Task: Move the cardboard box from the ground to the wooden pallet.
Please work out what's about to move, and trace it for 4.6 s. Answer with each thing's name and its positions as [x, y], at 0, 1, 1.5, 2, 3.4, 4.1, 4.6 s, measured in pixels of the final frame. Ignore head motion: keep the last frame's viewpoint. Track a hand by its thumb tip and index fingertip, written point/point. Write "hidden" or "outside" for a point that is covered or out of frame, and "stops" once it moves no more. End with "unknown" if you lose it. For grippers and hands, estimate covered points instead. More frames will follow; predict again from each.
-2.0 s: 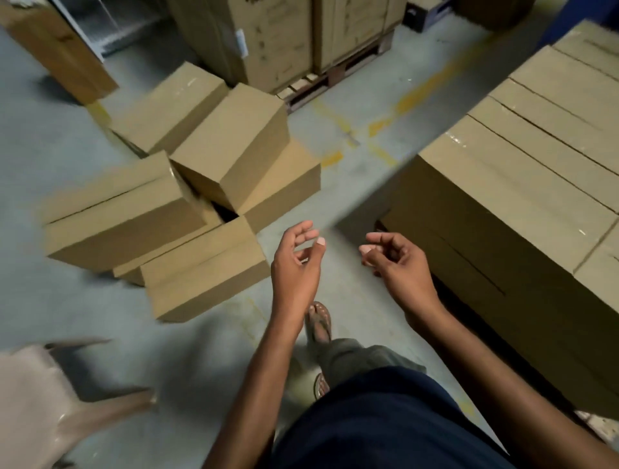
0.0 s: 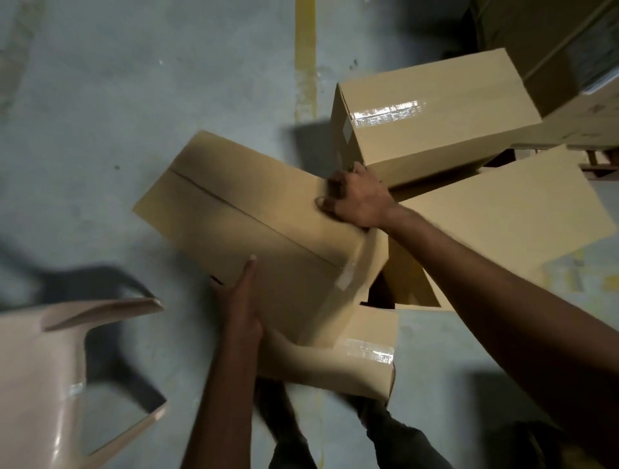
taped brown cardboard box: [266, 240] hidden hidden hidden hidden outside outside

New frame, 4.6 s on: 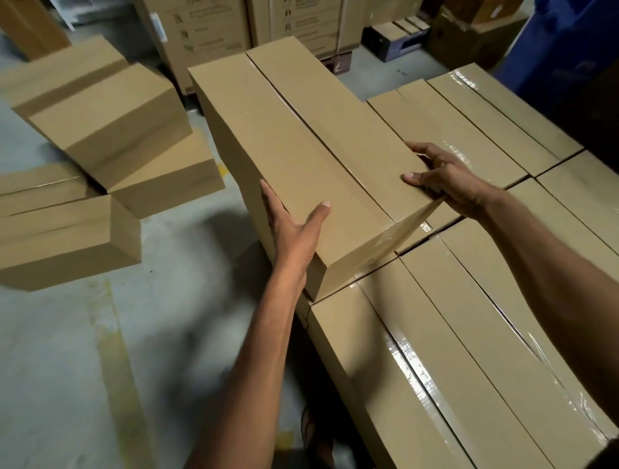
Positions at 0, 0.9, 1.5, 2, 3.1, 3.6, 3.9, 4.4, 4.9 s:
left hand: [330, 207]/[264, 182] [333, 215]/[268, 187] [325, 222]/[277, 197] [400, 389]/[367, 343] outside outside outside outside outside
right hand: [409, 182]/[403, 152] [412, 191]/[410, 160] [414, 188]/[426, 165] [505, 332]/[510, 302] outside outside outside outside outside

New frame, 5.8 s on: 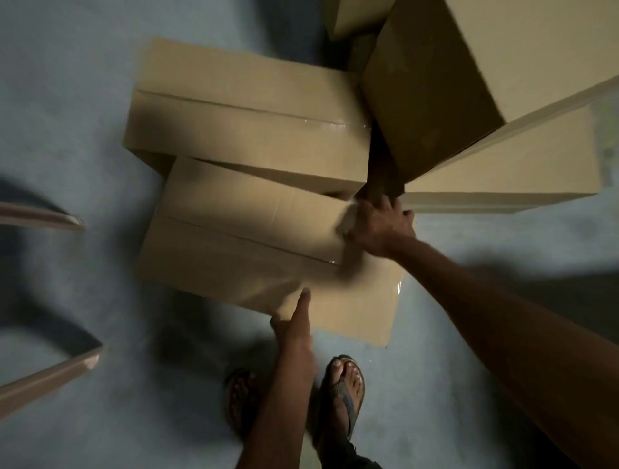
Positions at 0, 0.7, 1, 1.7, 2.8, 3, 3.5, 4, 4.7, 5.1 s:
taped brown cardboard box: [271, 250] outside hidden hidden hidden hidden hidden hidden hidden hidden

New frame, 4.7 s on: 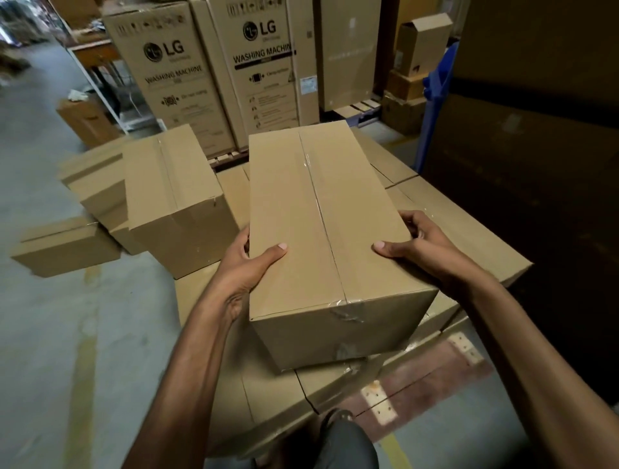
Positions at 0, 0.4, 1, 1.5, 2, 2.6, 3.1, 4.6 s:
taped brown cardboard box: [331, 242] [315, 215] [270, 182] [255, 184] [251, 179] [256, 179] [268, 157] [268, 157]
left hand: [285, 243]/[271, 221] [271, 196]/[259, 183] [238, 165]/[223, 162] [232, 164]/[222, 156] [241, 194]/[222, 170] [233, 200]/[221, 170] [230, 210]/[217, 190] outside
right hand: [374, 243]/[389, 214] [340, 188]/[349, 169] [285, 147]/[291, 133] [279, 153]/[283, 141] [280, 172]/[280, 148] [279, 175]/[283, 151] [283, 190]/[289, 167] outside

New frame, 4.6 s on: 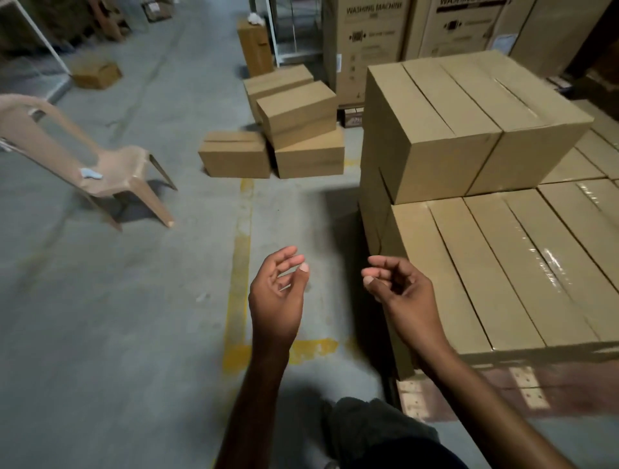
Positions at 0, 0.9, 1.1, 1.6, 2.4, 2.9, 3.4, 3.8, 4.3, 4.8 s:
taped brown cardboard box: [297, 113] [297, 113] [297, 113] [297, 113] [295, 106] [302, 112] [306, 117] [307, 113] [283, 95] [257, 118]
left hand: [302, 263]/[295, 246] [223, 97]/[221, 88] [217, 74]/[217, 67] [238, 62]/[239, 56] [265, 93]/[261, 91] [267, 93]/[270, 92] [280, 100]/[277, 106] [289, 83]/[287, 89] [274, 48]/[271, 54] [241, 59]/[245, 67]
right hand: [367, 276]/[369, 257] [254, 102]/[255, 95] [244, 83]/[246, 76] [262, 63]/[264, 59] [275, 100]/[284, 98] [281, 95]/[293, 109] [282, 89]/[299, 104] [297, 90]/[312, 94] [287, 60]/[293, 69] [251, 80]/[261, 91]

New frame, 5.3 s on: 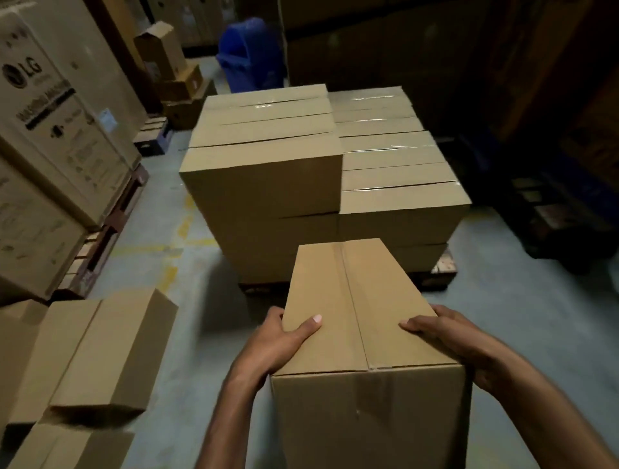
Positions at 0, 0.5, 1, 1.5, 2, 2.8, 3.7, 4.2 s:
taped brown cardboard box: [366, 353] outside [600, 113] [589, 54] [551, 19] [443, 11] [323, 41] [308, 60]
left hand: [319, 314]/[294, 315] [562, 205]/[506, 204] [561, 95]/[503, 103] [561, 59]/[518, 63] [532, 44]/[518, 38] [433, 34]/[425, 29] [320, 59]/[307, 62] [304, 74]/[292, 76]
right hand: [400, 322]/[407, 316] outside outside/[613, 105] [604, 55]/[590, 48] [554, 34]/[536, 23] [445, 22]/[426, 19] [327, 47]/[313, 44] [311, 64]/[299, 60]

